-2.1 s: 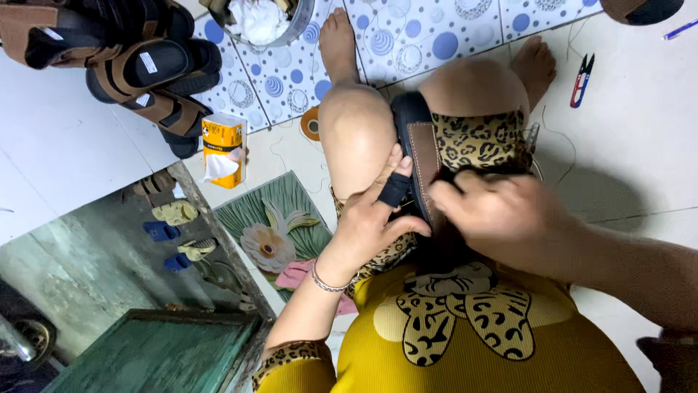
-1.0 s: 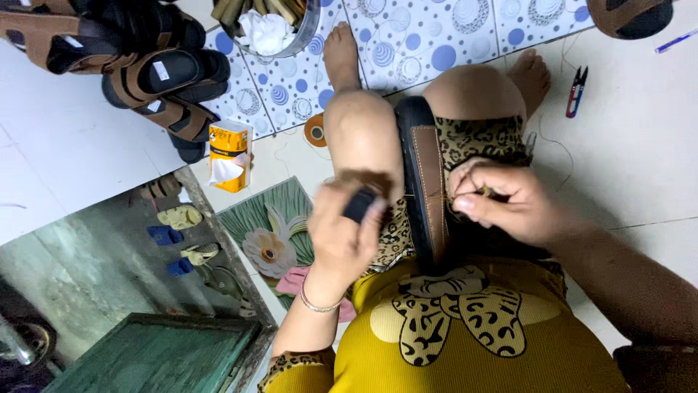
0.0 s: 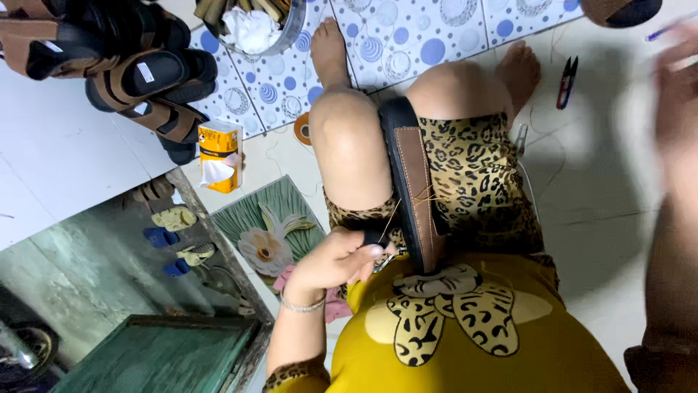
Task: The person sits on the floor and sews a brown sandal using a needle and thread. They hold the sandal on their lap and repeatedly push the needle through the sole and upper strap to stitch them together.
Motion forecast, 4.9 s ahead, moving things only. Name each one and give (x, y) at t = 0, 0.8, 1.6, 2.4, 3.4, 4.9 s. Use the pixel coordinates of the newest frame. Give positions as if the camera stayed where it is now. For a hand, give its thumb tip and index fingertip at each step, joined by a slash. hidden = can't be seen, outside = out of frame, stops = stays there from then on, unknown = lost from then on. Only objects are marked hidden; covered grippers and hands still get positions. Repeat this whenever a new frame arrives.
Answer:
stitching awl with brass collar: hidden hidden (458, 185) (434, 193) (476, 193) (493, 172)
strand of tan thread: (412, 198) (366, 180) hidden hidden (370, 188) (373, 189)
left hand: (377, 249)/(384, 258) (256, 133)/(262, 134) (413, 226)/(386, 160) (395, 212)/(394, 208) (250, 199)/(220, 190) (353, 221)/(345, 199)
right hand: (592, 109)/(591, 88) (492, 149)/(494, 146) (474, 204)/(426, 188) (455, 208)/(421, 171) (435, 201)/(435, 209) (450, 192)/(454, 184)

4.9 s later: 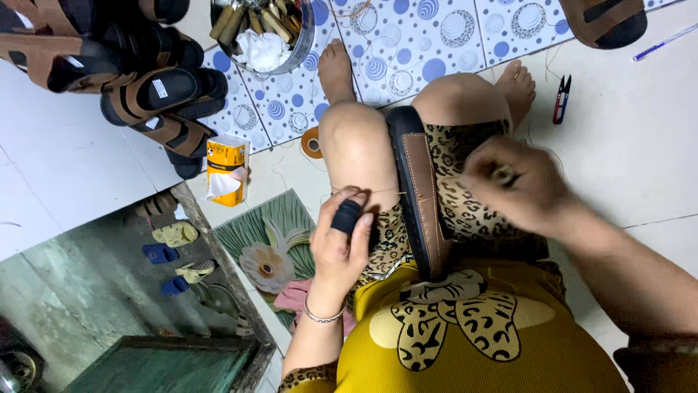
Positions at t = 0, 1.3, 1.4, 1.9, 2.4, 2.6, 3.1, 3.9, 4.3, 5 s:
stitching awl with brass collar: (503, 175) (500, 197) (502, 210) (480, 219) (459, 204) (451, 198) (696, 102) (469, 195) (468, 192) (467, 188)
strand of tan thread: (387, 191) (392, 202) (400, 193) (384, 190) (390, 192) (389, 195) (379, 197) (402, 200) (406, 222) (395, 202)
left hand: (368, 222)/(360, 201) (393, 217)/(383, 190) (368, 210)/(363, 191) (358, 212)/(348, 190) (366, 214)/(358, 191) (363, 214)/(355, 191) (292, 216)/(282, 198) (417, 222)/(390, 228) (400, 247)/(405, 263) (417, 232)/(395, 147)
right hand: (462, 194)/(465, 187) (479, 213)/(465, 178) (478, 227)/(465, 199) (451, 229)/(450, 225) (474, 195)/(460, 192) (456, 202)/(446, 196) (648, 87)/(651, 72) (437, 198)/(435, 222) (483, 161)/(482, 172) (473, 216)/(438, 194)

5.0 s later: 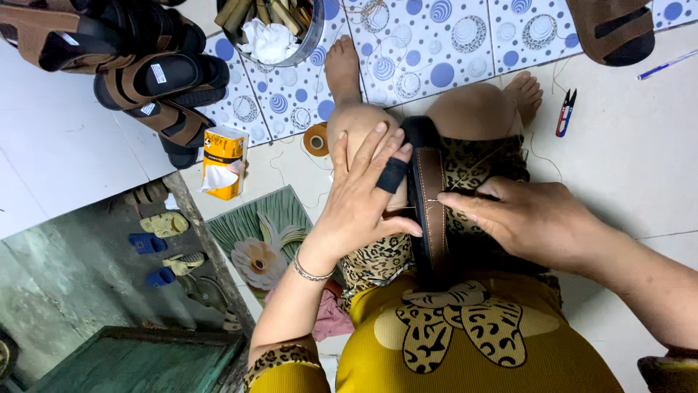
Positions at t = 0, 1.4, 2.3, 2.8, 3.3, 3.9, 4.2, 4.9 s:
stitching awl with brass collar: (476, 196) (459, 200) hidden hidden hidden hidden (589, 147) (487, 210)
strand of tan thread: (405, 207) (419, 215) (431, 200) (436, 194) (450, 214) (403, 198) (390, 197) (424, 214)
left hand: (425, 240)/(408, 152) (400, 247)/(408, 245) (462, 241)/(415, 224) (454, 227)/(425, 232) (421, 251)/(409, 253) (353, 107)/(376, 97) (294, 138)/(286, 144) (437, 239)/(422, 169)
right hand: (479, 225)/(446, 201) (451, 219)/(442, 175) (480, 234)/(468, 238) (442, 198)/(462, 202) unknown

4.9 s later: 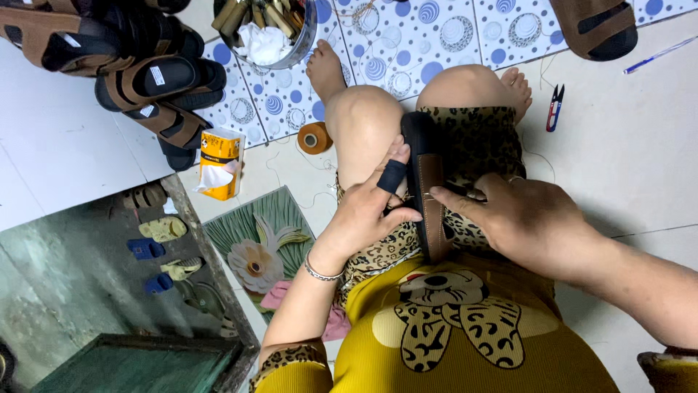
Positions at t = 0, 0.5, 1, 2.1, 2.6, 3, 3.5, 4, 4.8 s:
stitching awl with brass collar: (472, 194) (464, 193) (454, 192) hidden hidden hidden (481, 187) (478, 189) (462, 186)
strand of tan thread: (409, 198) (413, 194) (418, 191) (433, 190) (401, 181) (382, 158) (397, 180) (410, 185) (429, 192)
left hand: (423, 223)/(405, 153) (427, 214)/(407, 143) (416, 207)/(418, 196) (385, 203)/(391, 185) (349, 157)/(368, 143) (294, 86)/(314, 87) (401, 196)/(388, 175) (429, 214)/(404, 145) (425, 207)/(420, 205)
right hand: (492, 217)/(438, 197) (445, 199)/(419, 176) (458, 207)/(440, 168) (470, 153)/(499, 178) (467, 220)/(458, 223) (456, 182)/(446, 193) (487, 211)/(452, 188) (493, 210)/(447, 190) (478, 206)/(457, 170)

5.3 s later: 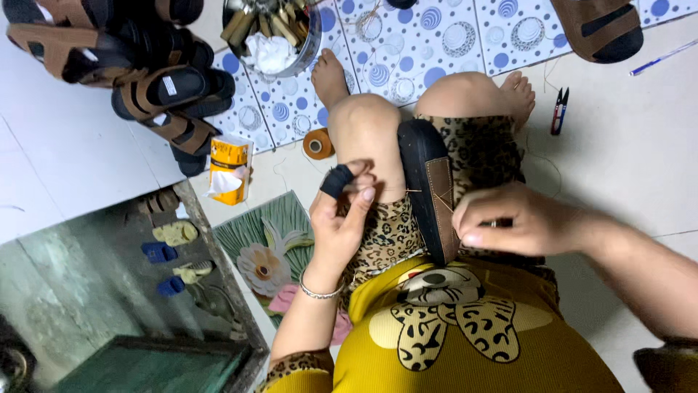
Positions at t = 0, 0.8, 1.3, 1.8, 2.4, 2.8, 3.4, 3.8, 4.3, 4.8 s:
stitching awl with brass collar: (494, 224) (504, 211) (492, 200) (476, 187) (462, 184) (461, 188) (562, 190) (510, 200) (456, 211) (518, 186)
strand of tan thread: (420, 192) (409, 190) (376, 166) (406, 189) (411, 192) (414, 194) (415, 186) (384, 190) (389, 182) (434, 189)
left hand: (371, 195)/(364, 173) (382, 172)/(396, 173) (287, 89)/(303, 96) (409, 207)/(386, 141) (426, 211)/(400, 143) (394, 204)/(388, 195) (380, 190)/(369, 162) (424, 228)/(418, 234) (385, 232)/(386, 221) (400, 229)/(420, 229)
right hand: (473, 237)/(466, 240) (483, 203)/(480, 211) (461, 183)/(455, 198) (475, 214)/(444, 190) (483, 209)/(442, 188) (454, 206)/(449, 173) (545, 193)/(519, 166) (479, 209)/(459, 217) (446, 186)/(432, 180) (494, 182)/(489, 158)

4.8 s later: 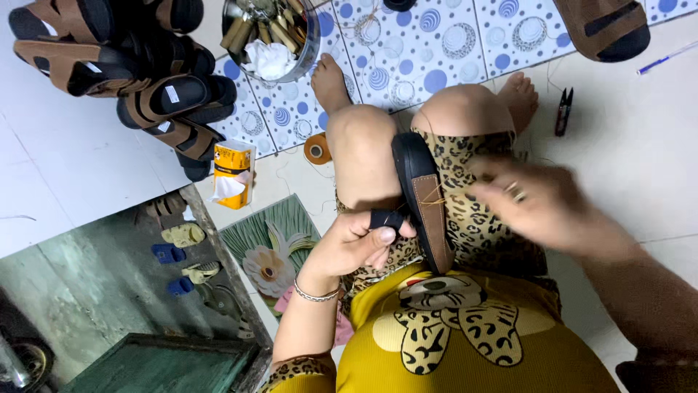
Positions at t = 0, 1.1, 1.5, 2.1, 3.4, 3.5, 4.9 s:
stitching awl with brass collar: (514, 193) hidden hidden (466, 197) (447, 194) (444, 199) hidden
strand of tan thread: (428, 199) (393, 193) (364, 157) (390, 201) (403, 205) (397, 201) (365, 196)
left hand: (392, 241)/(413, 240) (347, 147)/(362, 129) (296, 74)/(311, 79) (407, 219)/(376, 150) (377, 236)/(384, 231) (385, 211)/(391, 208) (421, 219)/(424, 232)
right hand: (489, 189)/(484, 165) (463, 239)/(454, 231) (444, 199)/(441, 213) (471, 222)/(438, 198) (442, 215)/(434, 183) (439, 215)/(434, 184) (459, 185)/(438, 186)

